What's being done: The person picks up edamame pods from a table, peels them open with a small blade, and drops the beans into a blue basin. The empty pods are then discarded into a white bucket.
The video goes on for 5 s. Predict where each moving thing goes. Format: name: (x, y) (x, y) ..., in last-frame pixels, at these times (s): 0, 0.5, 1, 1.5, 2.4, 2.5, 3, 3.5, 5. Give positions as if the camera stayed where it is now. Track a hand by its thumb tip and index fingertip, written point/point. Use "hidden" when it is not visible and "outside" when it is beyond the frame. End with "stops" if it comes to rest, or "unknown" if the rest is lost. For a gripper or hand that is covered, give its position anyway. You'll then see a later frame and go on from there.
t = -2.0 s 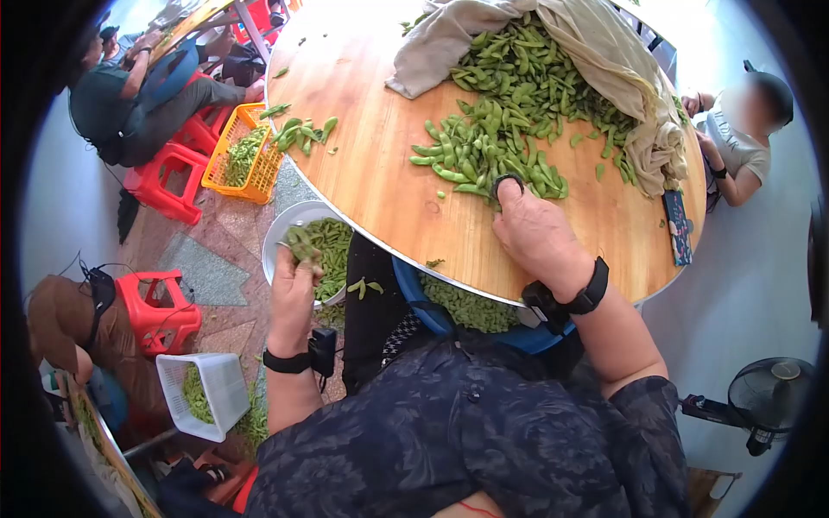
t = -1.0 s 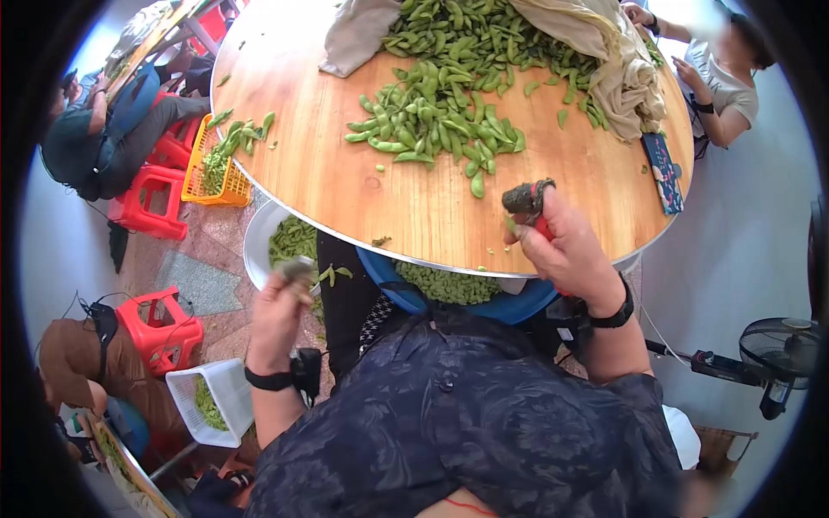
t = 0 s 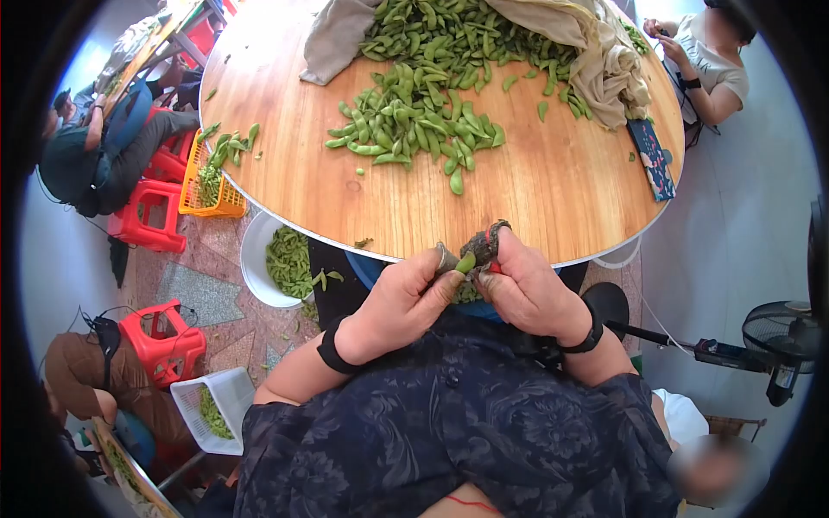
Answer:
small red-handled blade: (492, 265) (495, 282) (497, 297) (550, 263) (518, 232) (514, 229) (495, 212) hidden hidden
green edamame pod: (465, 263) (466, 273) (425, 265) (298, 216) hidden hidden hidden hidden hidden
green edamame pod: (456, 183) (456, 183) (456, 183) (456, 183) (434, 227) (449, 227) (448, 214) (466, 243) hidden
left hand: (456, 280)/(459, 279) (454, 274)/(452, 290) (422, 274)/(413, 273) (492, 327)/(510, 274) (434, 253)/(434, 227) (452, 261)/(460, 248) (446, 218)/(459, 227) (461, 256)/(455, 257) (247, 260)/(216, 229)
right hand: (488, 275)/(484, 260) (471, 284)/(466, 269) (482, 304)/(484, 282) (533, 262)/(533, 233) (474, 255)/(470, 237) (484, 269)/(479, 258) (492, 218)/(493, 201) (484, 251)/(477, 239) (545, 106)/(557, 97)

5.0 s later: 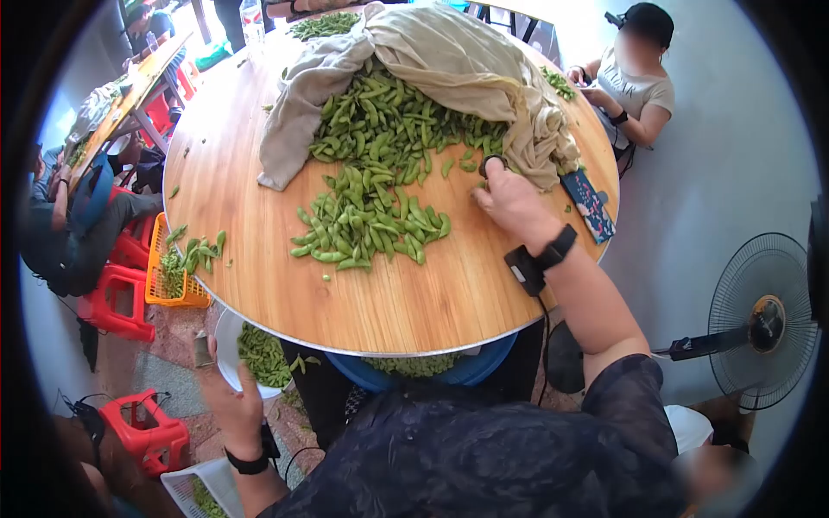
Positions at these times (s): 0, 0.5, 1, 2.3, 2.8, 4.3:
small red-handled blade: hidden (448, 284) (429, 312) (477, 251) (487, 251) (468, 372)
green edamame pod: (483, 184) (409, 281) (406, 313) (236, 312) hidden hidden
green edamame pod: hidden hidden (442, 226) (442, 226) (461, 256) (427, 346)
left hand: (235, 364)/(203, 338) (393, 307)/(404, 284) (395, 323)/(394, 323) (236, 349)/(225, 324) (363, 339)/(362, 308) (408, 347)/(427, 362)
right hand: (483, 188)/(493, 177) (414, 281)/(416, 262) (429, 323)/(422, 306) (468, 254)/(473, 240) (462, 239)/(460, 227) (434, 346)/(426, 350)

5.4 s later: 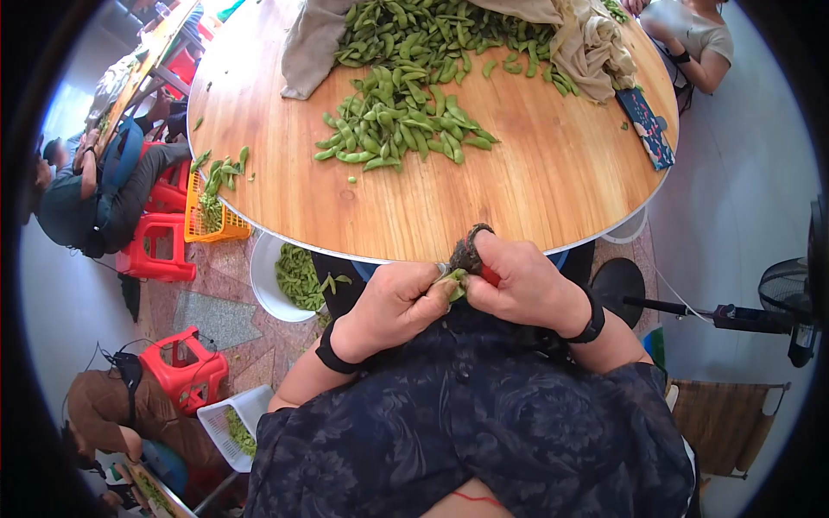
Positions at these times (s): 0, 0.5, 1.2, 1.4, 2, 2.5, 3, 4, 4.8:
small red-handled blade: (487, 273) (505, 212) (522, 140) (499, 200) (503, 210) (506, 223) (523, 275) hidden hidden
green edamame pod: (455, 282) (386, 289) hidden hidden hidden hidden hidden hidden hidden
green edamame pod: (477, 142) (477, 142) (491, 126) (448, 191) (469, 214) (472, 215) (476, 237) (460, 286) (431, 288)
left hand: (449, 285)/(423, 298) (375, 293)/(358, 308) (366, 247)/(369, 233) (441, 207)/(464, 196) (466, 222)/(465, 222) (465, 232)/(459, 241) (467, 250)/(469, 268) (449, 285)/(434, 310) (427, 307)/(402, 309)
right hand: (469, 280)/(484, 266) (480, 290)/(483, 276) (513, 137)/(517, 120) (474, 210)/(470, 183) (479, 216)/(486, 199) (491, 224)/(483, 214) (482, 230)/(474, 237) (481, 280)/(490, 266) (478, 288)/(481, 273)

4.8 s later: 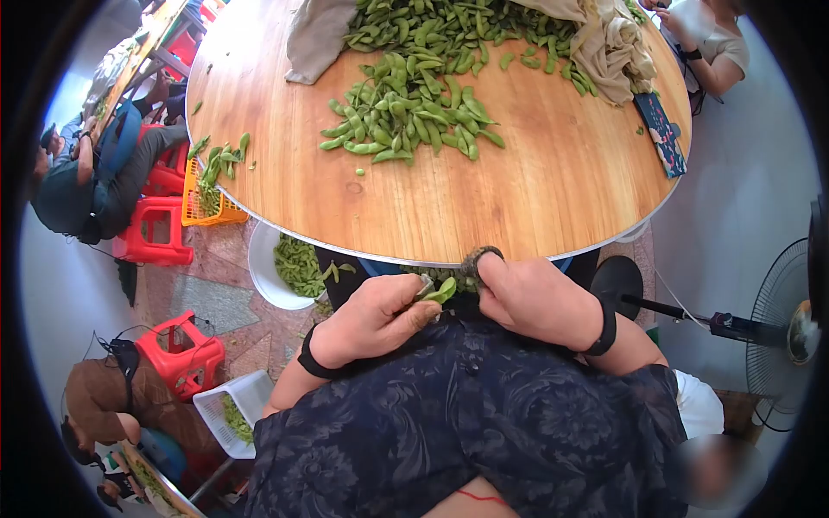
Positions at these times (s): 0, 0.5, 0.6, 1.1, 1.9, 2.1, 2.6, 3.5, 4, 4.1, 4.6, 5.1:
small red-handled blade: hidden hidden hidden hidden hidden (519, 307) (495, 304) (495, 303) (494, 303) (491, 300) hidden hidden
green edamame pod: hidden hidden hidden (459, 243) (470, 254) (476, 283) (459, 245) (454, 308) (457, 318) (462, 323) (454, 319) (311, 286)
left hand: (437, 311)/(410, 311) (285, 294)/(270, 277) (297, 291)/(288, 275) (453, 240)/(461, 270) (460, 274)/(440, 272) (454, 286)/(469, 300) (453, 264)/(445, 275) (445, 312)/(424, 321) (449, 328)/(445, 327) (445, 339)/(441, 325) (448, 317)/(445, 340) (300, 284)/(299, 285)
right hand: (489, 292)/(493, 277) (485, 150)/(493, 133) (478, 149)/(484, 128) (482, 257)/(472, 233) (495, 251)/(480, 246) (484, 290)/(465, 290) (465, 244)/(455, 253) (473, 291)/(484, 282) (474, 310)/(472, 296) (473, 312)/(470, 297) (469, 315)/(465, 296) (521, 155)/(520, 133)

